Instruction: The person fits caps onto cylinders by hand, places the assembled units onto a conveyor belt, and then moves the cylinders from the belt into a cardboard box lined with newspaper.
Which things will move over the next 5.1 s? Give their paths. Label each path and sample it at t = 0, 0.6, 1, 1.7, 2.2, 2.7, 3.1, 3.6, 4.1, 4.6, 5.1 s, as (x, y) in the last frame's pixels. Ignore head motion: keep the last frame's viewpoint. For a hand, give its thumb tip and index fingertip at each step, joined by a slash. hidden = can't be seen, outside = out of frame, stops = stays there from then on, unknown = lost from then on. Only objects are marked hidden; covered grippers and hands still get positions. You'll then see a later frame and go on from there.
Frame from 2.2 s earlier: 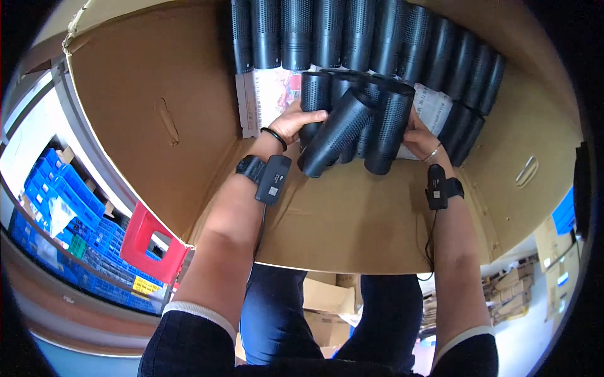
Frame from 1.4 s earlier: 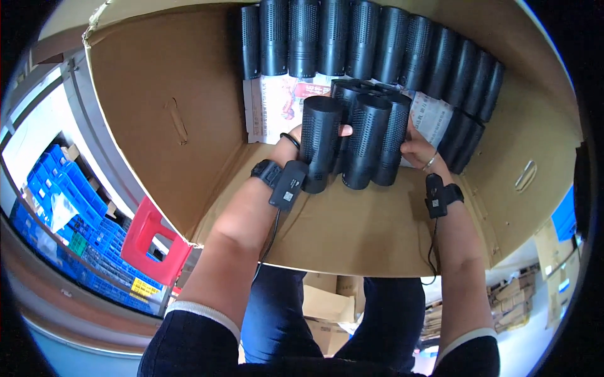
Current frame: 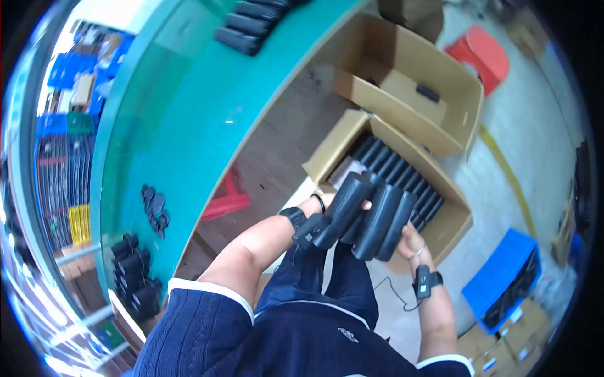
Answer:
bunch of black cylinders: (368, 215) (207, 164) (171, 144) (194, 144) (193, 145) (176, 149) (171, 141) stops
black perforated cylinder: hidden hidden hidden (170, 182) (161, 177) (153, 185) (114, 178) (95, 193) (122, 128) (220, 50) (217, 47)
black perforated cylinder: hidden hidden hidden (133, 151) (130, 157) (130, 157) (130, 157) (130, 157) (130, 157) (174, 152) (175, 155)
left hand: (362, 198)/(359, 198) (172, 151)/(205, 162) (160, 142)/(178, 145) (169, 173)/(178, 173) (161, 170)/(156, 191) (162, 176)/(149, 180) (140, 181)/(131, 163) (125, 186)/(112, 171) (120, 154)/(129, 142) (161, 147)/(159, 155) (162, 139)/(158, 149)
right hand: (406, 229)/(393, 207) (224, 139)/(238, 137) (166, 110)/(184, 111) (201, 96)/(216, 89) (225, 92)/(232, 67) (193, 97)/(192, 78) (128, 153)/(129, 155) (119, 173)/(114, 171) (153, 135)/(147, 106) (249, 64)/(250, 41) (286, 5)/outside

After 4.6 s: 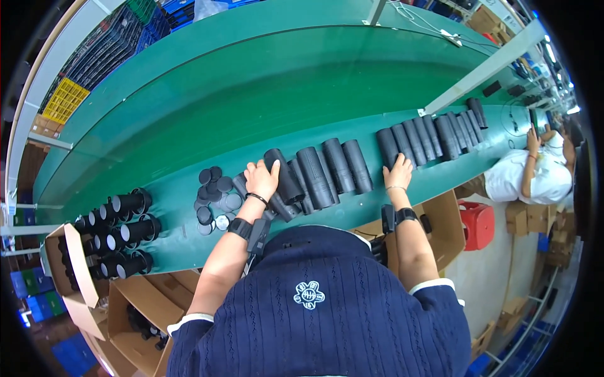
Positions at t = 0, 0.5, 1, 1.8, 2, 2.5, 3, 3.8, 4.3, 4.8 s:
black perforated cylinder: (283, 175) (283, 179) (285, 178) (302, 178) (323, 166) (423, 135) hidden hidden hidden hidden
black perforated cylinder: hidden hidden hidden (273, 165) (273, 165) (276, 172) (291, 172) (312, 181) (300, 197) (290, 197)
left hand: (278, 163)/(261, 160) (283, 156)/(262, 153) (296, 158)/(276, 150) (321, 195)/(312, 166) (307, 156)/(315, 143) (280, 159)/(256, 145) (300, 174)/(283, 148) (323, 193)/(305, 163) (303, 209)/(290, 180) (298, 205)/(281, 180)
right hand: (386, 167)/(402, 155) (433, 148)/(445, 139) (316, 183)/(326, 152) (328, 187)/(314, 162) (328, 195)/(330, 148) (417, 145)/(431, 129) (391, 161)/(397, 140) (321, 193)/(312, 161) (307, 211)/(293, 180) (298, 208)/(283, 181)

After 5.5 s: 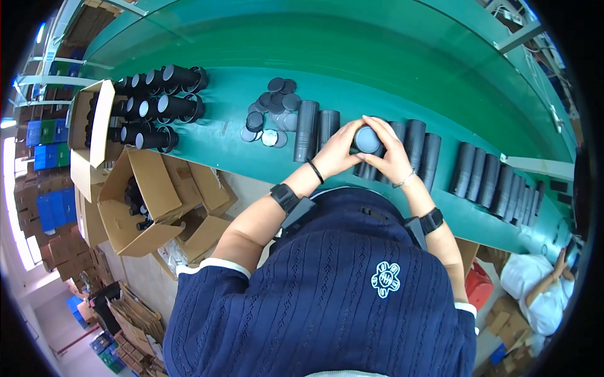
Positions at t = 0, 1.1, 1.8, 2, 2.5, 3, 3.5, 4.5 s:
black perforated cylinder: (367, 141) (367, 136) (334, 115) (198, 67) hidden hidden hidden hidden
left hand: (365, 154)/(365, 120) (369, 148)/(361, 125) (347, 132)/(326, 92) (218, 75)/(165, 36) unknown
right hand: (362, 155)/(367, 118) (366, 149)/(368, 115) (452, 154)/(456, 146) (443, 156)/(445, 150) (421, 136)/(421, 124) (407, 144)/(409, 133) (407, 152)/(409, 140) (388, 157)/(413, 140)

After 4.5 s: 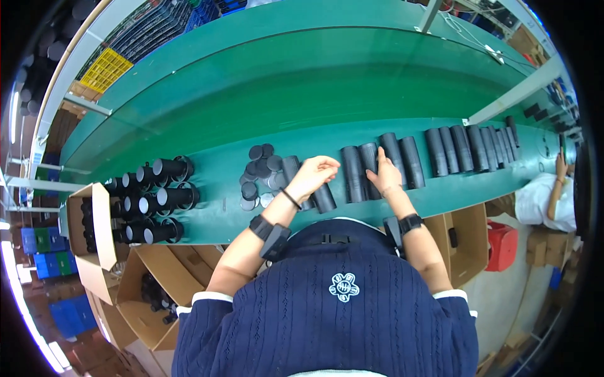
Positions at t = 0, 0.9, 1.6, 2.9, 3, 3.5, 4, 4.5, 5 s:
black perforated cylinder: (372, 170) (359, 180) (427, 143) (433, 150) stops
black perforated cylinder: (393, 156) (393, 156) (393, 156) (385, 175) (384, 177) (380, 169) (373, 172) (378, 170) (441, 141)
black perforated cylinder: (353, 173) (353, 173) (353, 173) (353, 173) (353, 173) (353, 173) (353, 173) (353, 173) (340, 174)
left hand: (338, 170)/(339, 163) (340, 164)/(346, 147) (362, 154)/(363, 150) (386, 189)/(388, 160) (391, 192)/(388, 163) (387, 174)/(382, 155) (365, 154)/(372, 148) (395, 179)/(386, 156) (353, 162)/(332, 139)
right hand: (370, 172)/(383, 149) (372, 192)/(363, 156) (427, 166)/(439, 143) (398, 171)/(391, 160) (397, 175)/(390, 164) (393, 161)/(384, 154) (385, 177)/(380, 152) (374, 193)/(376, 165) (437, 158)/(452, 145)

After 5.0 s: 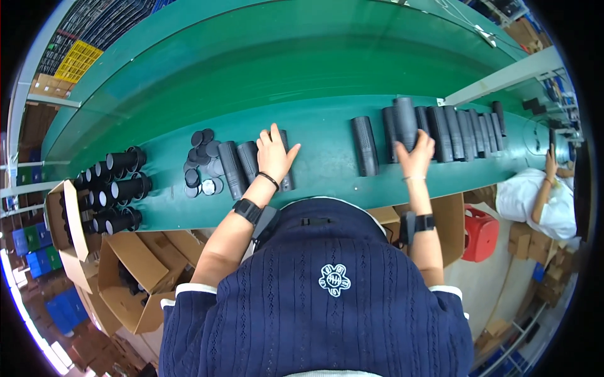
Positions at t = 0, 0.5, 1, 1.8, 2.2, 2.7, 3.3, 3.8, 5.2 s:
black perforated cylinder: (282, 160) (315, 159) (305, 157) (478, 134) hidden hidden hidden hidden hidden
black perforated cylinder: (251, 163) (251, 163) (251, 163) (257, 176) (291, 161) (321, 164) (310, 157) (413, 120) hidden
black perforated cylinder: (232, 170) (232, 170) (232, 170) (232, 170) (232, 170) (232, 170) (232, 170) (239, 167) (298, 156)
left hand: (297, 147)/(273, 123) (317, 173)/(317, 143) (315, 170)/(309, 144) (262, 155)/(243, 132) (297, 166)/(292, 137) (331, 178)/(326, 149) (307, 163)/(307, 134) (247, 159)/(225, 142) (321, 176)/(319, 152)
right hand: (399, 144)/(419, 130) (337, 148)/(328, 142) (319, 153)/(312, 145) (476, 147)/(488, 140) (414, 126)/(411, 122) (335, 157)/(330, 147) (321, 183)/(322, 149) (408, 143)/(427, 128) (329, 167)/(322, 152)

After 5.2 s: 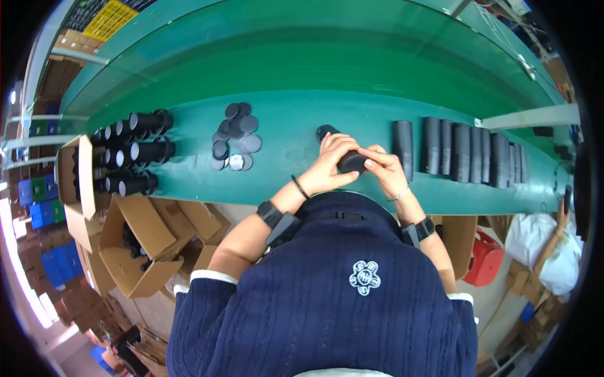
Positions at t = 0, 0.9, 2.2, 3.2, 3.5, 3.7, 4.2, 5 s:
black perforated cylinder: (342, 151) (395, 149) hidden hidden hidden hidden hidden hidden
black perforated cylinder: (403, 150) (403, 150) (347, 153) (339, 143) (347, 139) (351, 142) (439, 142) hidden
left hand: (355, 173)/(358, 149) (364, 148)/(367, 121) (351, 170)/(347, 138) (350, 178)/(353, 145) (325, 142)/(328, 116) (317, 135)/(328, 119) (318, 145)/(326, 144) (315, 163)/(321, 163)
right hand: (365, 166)/(360, 149) (412, 168)/(419, 145) (361, 150)/(352, 137) (344, 158)/(343, 121) (358, 161)/(359, 130) (364, 163)/(368, 130) (431, 155)/(452, 147) (416, 205)/(417, 208)

